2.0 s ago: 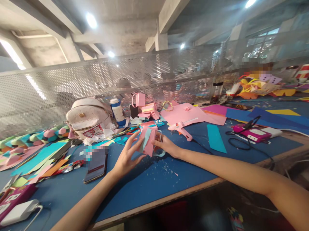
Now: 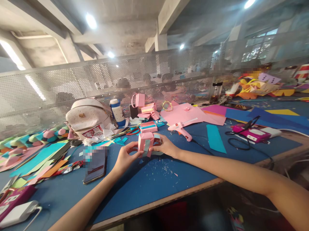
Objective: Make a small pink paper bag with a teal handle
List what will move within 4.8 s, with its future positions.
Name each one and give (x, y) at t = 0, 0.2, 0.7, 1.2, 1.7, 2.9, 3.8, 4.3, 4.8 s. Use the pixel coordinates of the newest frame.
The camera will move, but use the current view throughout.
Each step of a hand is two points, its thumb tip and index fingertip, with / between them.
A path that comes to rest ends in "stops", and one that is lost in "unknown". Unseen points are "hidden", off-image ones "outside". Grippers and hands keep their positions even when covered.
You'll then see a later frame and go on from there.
pink paper bag with teal handle: (146, 143) (146, 143) (146, 144) (144, 143) (146, 143) (144, 145) (145, 145) (129, 138) (127, 134)
left hand: (144, 151)/(144, 145) (144, 152)/(144, 144) (145, 153)/(144, 146) (145, 152)/(144, 144) (147, 155)/(146, 146) (149, 153)/(148, 148) (145, 147)/(145, 144) (124, 141)/(128, 137) (121, 141)/(125, 136)
right hand: (149, 150)/(147, 139) (149, 151)/(146, 137) (149, 150)/(149, 142) (149, 147)/(145, 141) (148, 152)/(141, 148) (146, 152)/(143, 154) (151, 144)/(144, 138) (153, 138)/(147, 134) (152, 139)/(146, 135)

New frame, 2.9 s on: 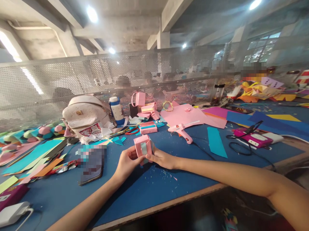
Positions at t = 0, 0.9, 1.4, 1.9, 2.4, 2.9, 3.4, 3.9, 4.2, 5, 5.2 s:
pink paper bag with teal handle: (143, 147) (145, 147) (128, 138) (126, 134) (126, 133) (124, 130) (120, 129) (122, 133) (118, 138) (132, 110) (153, 94)
left hand: (149, 156)/(147, 150) (144, 149)/(144, 146) (123, 141)/(127, 138) (119, 141)/(124, 136) (120, 138)/(129, 134) (124, 138)/(127, 134) (125, 135)/(129, 130) (123, 129)/(121, 118) (115, 131)/(117, 125) (135, 96)/(134, 92) (147, 82)/(148, 80)
right hand: (146, 156)/(142, 156) (151, 147)/(144, 139) (153, 140)/(147, 135) (152, 141)/(146, 136) (153, 152)/(145, 150) unknown

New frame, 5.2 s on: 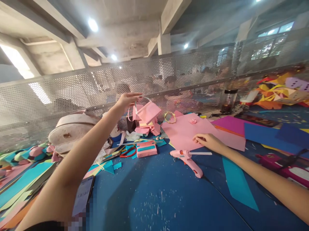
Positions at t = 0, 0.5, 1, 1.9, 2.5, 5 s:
pink paper sheet: (187, 133) (187, 133) (187, 133) (187, 133) (186, 130) (141, 210)
left hand: (140, 98)/(141, 95) (146, 95)/(149, 91) (149, 100)/(150, 98) (137, 110)/(139, 107) (134, 140)/(138, 139) (120, 193)/(124, 176)
right hand: (196, 139)/(194, 141) (197, 139)/(194, 142) (197, 140)/(194, 142) (196, 147)/(191, 140) (195, 135)/(193, 135) outside

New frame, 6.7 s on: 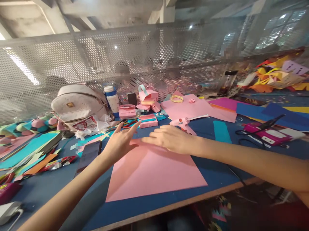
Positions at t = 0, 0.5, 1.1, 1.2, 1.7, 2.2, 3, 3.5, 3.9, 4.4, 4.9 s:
pink paper sheet: (154, 168) (151, 164) (149, 163) (149, 163) (149, 163) (149, 163) (151, 162) (149, 163) (149, 163) (153, 161) (154, 163)
left hand: (138, 144)/(143, 127) (141, 168)/(143, 147) (132, 161)/(142, 151) (131, 162)/(142, 152) (131, 162)/(141, 156) (134, 162)/(144, 159) (134, 162)/(145, 160) (133, 162)/(143, 161) (133, 163)/(143, 161) (139, 172)/(148, 164) (138, 173)/(146, 164)
right hand: (158, 139)/(144, 141) (165, 170)/(151, 149) (167, 165)/(155, 152) (168, 165)/(156, 153) (168, 165)/(157, 156) (168, 165)/(157, 155) (168, 163)/(155, 150) (168, 162)/(155, 151) (168, 162)/(155, 151) (164, 160)/(152, 149) (141, 155)/(132, 153)

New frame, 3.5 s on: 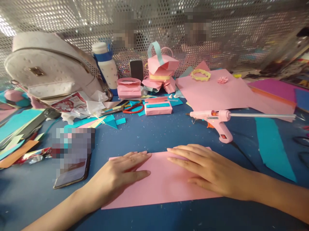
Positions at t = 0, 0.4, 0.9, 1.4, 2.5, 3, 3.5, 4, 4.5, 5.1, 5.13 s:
pink paper sheet: (160, 178) (160, 178) (166, 177) (168, 182) (167, 177) (168, 176) (163, 179) (168, 155) (170, 182) (164, 172) (164, 172)
left hand: (136, 173)/(151, 172) (136, 175)/(150, 172) (144, 194)/(158, 181) (143, 192)/(156, 180) (142, 190)/(158, 179) (139, 188)/(158, 181) (139, 162)/(138, 150) (126, 157)/(124, 160) (156, 206)/(155, 180) (156, 185)/(168, 174) (156, 185)/(167, 173)
right hand: (189, 179)/(170, 160) (189, 179)/(170, 160) (183, 176)/(166, 156) (148, 163)/(135, 156) (190, 162)/(168, 148) (235, 165)/(208, 143) (202, 151)/(195, 149) (226, 160)/(214, 162) (209, 207)/(201, 185) (191, 193)/(168, 159) (191, 193)/(168, 159)

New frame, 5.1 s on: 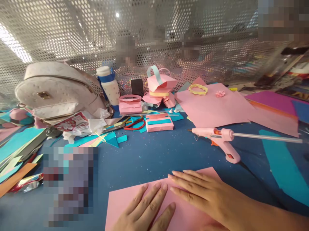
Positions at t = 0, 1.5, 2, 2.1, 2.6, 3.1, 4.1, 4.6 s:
pink paper sheet: (169, 203) hidden hidden hidden (168, 195) (169, 201) (192, 209) outside

